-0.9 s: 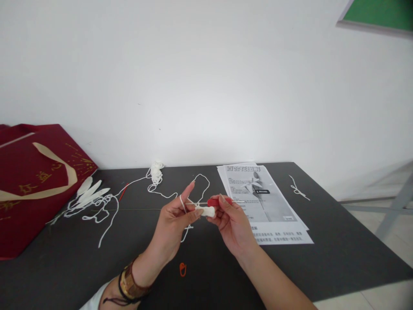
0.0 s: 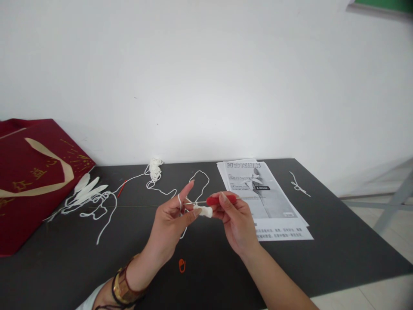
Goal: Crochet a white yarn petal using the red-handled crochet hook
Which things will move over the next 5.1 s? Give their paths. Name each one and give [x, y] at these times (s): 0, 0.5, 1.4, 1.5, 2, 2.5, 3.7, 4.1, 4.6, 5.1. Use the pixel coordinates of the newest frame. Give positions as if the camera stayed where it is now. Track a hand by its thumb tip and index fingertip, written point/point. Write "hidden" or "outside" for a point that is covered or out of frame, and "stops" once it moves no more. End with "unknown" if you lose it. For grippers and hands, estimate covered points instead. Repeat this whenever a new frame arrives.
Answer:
red-handled crochet hook: [217, 200] [211, 218] [226, 204] [226, 204] [232, 208] [241, 220] [217, 227] [214, 224] [206, 228] [221, 224]
white crocheted yarn petal: [205, 211] [189, 208] [196, 226] [196, 226] [198, 228] [200, 224] [198, 208] stops
left hand: [201, 208]/[191, 182] [196, 206]/[192, 183] [197, 223]/[198, 194] [197, 224]/[198, 195] [197, 224]/[196, 213] [195, 220]/[200, 211] [191, 205]/[179, 182] [192, 203]/[179, 176] [191, 201]/[183, 177] [190, 201]/[185, 173]
right hand: [220, 194]/[214, 197] [206, 225]/[199, 215] [230, 197]/[224, 204] [231, 197]/[225, 204] [235, 203]/[228, 209] [234, 223]/[225, 219] [211, 226]/[201, 220] [211, 226]/[200, 222] [203, 233]/[193, 226] [215, 222]/[206, 216]

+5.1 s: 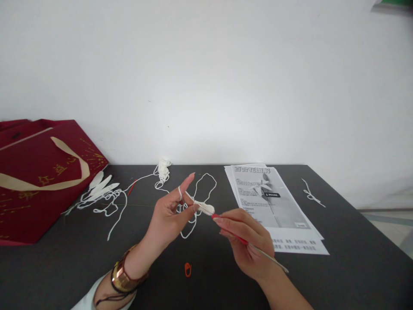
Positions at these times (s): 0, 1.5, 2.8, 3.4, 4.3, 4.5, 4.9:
red-handled crochet hook: [231, 231] [228, 208] [226, 208] [217, 225] [236, 216] [238, 216] [242, 219]
white crocheted yarn petal: [206, 208] [214, 226] [210, 213] [200, 216] [198, 229] [197, 232] [190, 242]
left hand: [199, 204]/[194, 176] [206, 219]/[210, 199] [208, 208]/[198, 184] [206, 206]/[198, 184] [200, 214]/[200, 186] [198, 215]/[200, 187] [195, 224]/[201, 189]
right hand: [224, 228]/[215, 221] [231, 201]/[224, 204] [224, 206]/[219, 203] [214, 224]/[205, 214] [235, 217]/[229, 212] [240, 216]/[234, 213] [243, 217]/[236, 217]

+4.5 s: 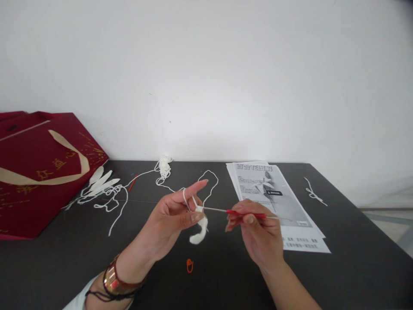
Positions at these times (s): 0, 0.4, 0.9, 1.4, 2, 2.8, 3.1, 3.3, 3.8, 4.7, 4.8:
red-handled crochet hook: [245, 215] [249, 219] [253, 228] [254, 224] [253, 229] [254, 234] [254, 234] [254, 235] [254, 231] [230, 202] [230, 201]
white crocheted yarn petal: [201, 231] [195, 241] [190, 241] [187, 255] [180, 262] [179, 254] [179, 255] [178, 255] [177, 259] [215, 221] [214, 220]
left hand: [203, 213]/[204, 184] [200, 222]/[206, 186] [199, 223]/[209, 189] [199, 239]/[214, 203] [193, 249]/[217, 210] [191, 249]/[218, 210] [191, 250]/[218, 212] [189, 250]/[217, 211] [189, 253]/[217, 215] [216, 213]/[219, 203] [215, 212]/[218, 204]
right hand: [246, 215]/[240, 212] [250, 216]/[243, 215] [248, 230]/[242, 229] [254, 226]/[246, 224] [254, 234]/[246, 233] [251, 239]/[244, 239] [251, 241]/[243, 238] [251, 240]/[244, 239] [256, 237]/[247, 235] [233, 197]/[225, 197] [233, 196]/[226, 196]

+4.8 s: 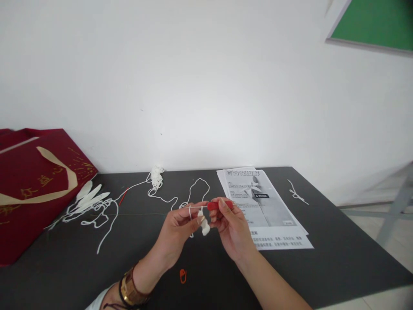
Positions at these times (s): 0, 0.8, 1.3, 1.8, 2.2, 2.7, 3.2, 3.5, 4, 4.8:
red-handled crochet hook: [218, 205] [208, 201] [198, 194] [196, 193] [193, 191] stops
white crocheted yarn petal: [204, 224] [198, 222] [190, 212] [195, 207] [193, 207] [191, 206] [193, 208] stops
left hand: [205, 217]/[207, 209] [202, 209]/[203, 198] [192, 203]/[193, 205] [191, 201]/[189, 205] [185, 197]/[185, 201] [183, 196]/[183, 199] [183, 198]/[182, 198] stops
right hand: [220, 200]/[215, 201] [206, 195]/[202, 196] [190, 203]/[190, 199] [192, 218]/[194, 202] [199, 203]/[199, 209] [204, 206]/[195, 199] [205, 209]/[196, 201] [204, 209]/[196, 201] [206, 207]/[197, 202] [203, 209]/[195, 204]

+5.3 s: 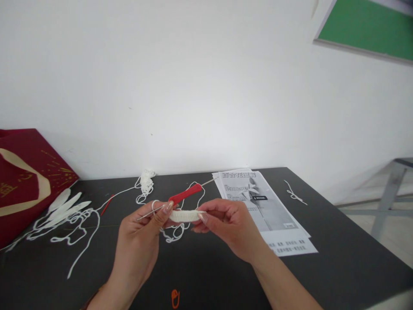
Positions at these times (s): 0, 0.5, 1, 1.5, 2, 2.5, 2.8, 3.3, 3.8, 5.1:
red-handled crochet hook: [185, 195] [185, 194] [186, 195] [187, 197] [188, 198] [189, 199] [190, 199] [191, 200] [192, 201] [193, 203]
white crocheted yarn petal: [186, 216] [186, 217] [186, 217] [188, 218] [189, 218] [190, 218] [190, 219] stops
left hand: [175, 204]/[174, 206] [177, 204]/[175, 207] [176, 205]/[176, 207] [178, 205]/[179, 208] [178, 206]/[179, 209] [179, 207]/[180, 208] [180, 207]/[182, 207] [181, 208]/[183, 207] [181, 209]/[183, 207] [182, 207]/[187, 212]
right hand: [197, 217]/[195, 213] [195, 219]/[194, 214] [193, 218]/[190, 217] [191, 218]/[188, 218] [190, 217]/[184, 217] [190, 218]/[184, 217] [190, 218]/[183, 216] [189, 218]/[184, 220] [189, 220]/[184, 220] [186, 221]/[183, 223]

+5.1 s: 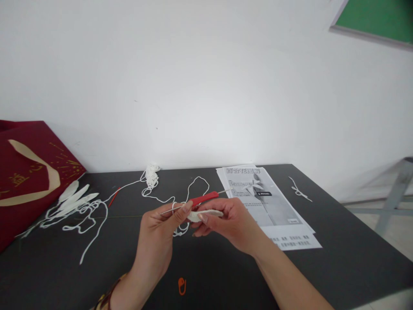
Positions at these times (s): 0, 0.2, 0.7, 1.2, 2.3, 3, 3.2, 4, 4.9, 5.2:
red-handled crochet hook: [203, 199] [204, 199] [204, 201] [205, 200] [206, 200] [208, 199] [209, 199] [212, 204] [210, 202] [208, 205]
white crocheted yarn petal: [204, 214] [204, 215] [204, 216] [206, 216] [208, 214] [210, 211] [210, 211] [208, 216] [196, 222] [193, 230]
left hand: [193, 203]/[197, 207] [193, 203]/[197, 206] [193, 204]/[196, 209] [196, 207]/[198, 212] [197, 205]/[200, 209] [195, 205]/[200, 207] [195, 205]/[200, 208] [197, 205]/[199, 208] [195, 203]/[189, 181] [197, 208]/[184, 177]
right hand: [198, 216]/[193, 217] [197, 217]/[193, 219] [195, 219]/[191, 221] [195, 219]/[191, 220] [194, 216]/[196, 217] [198, 212]/[196, 209] [198, 212]/[196, 209] [196, 220]/[206, 202] [213, 199]/[210, 198] [212, 201]/[208, 201]

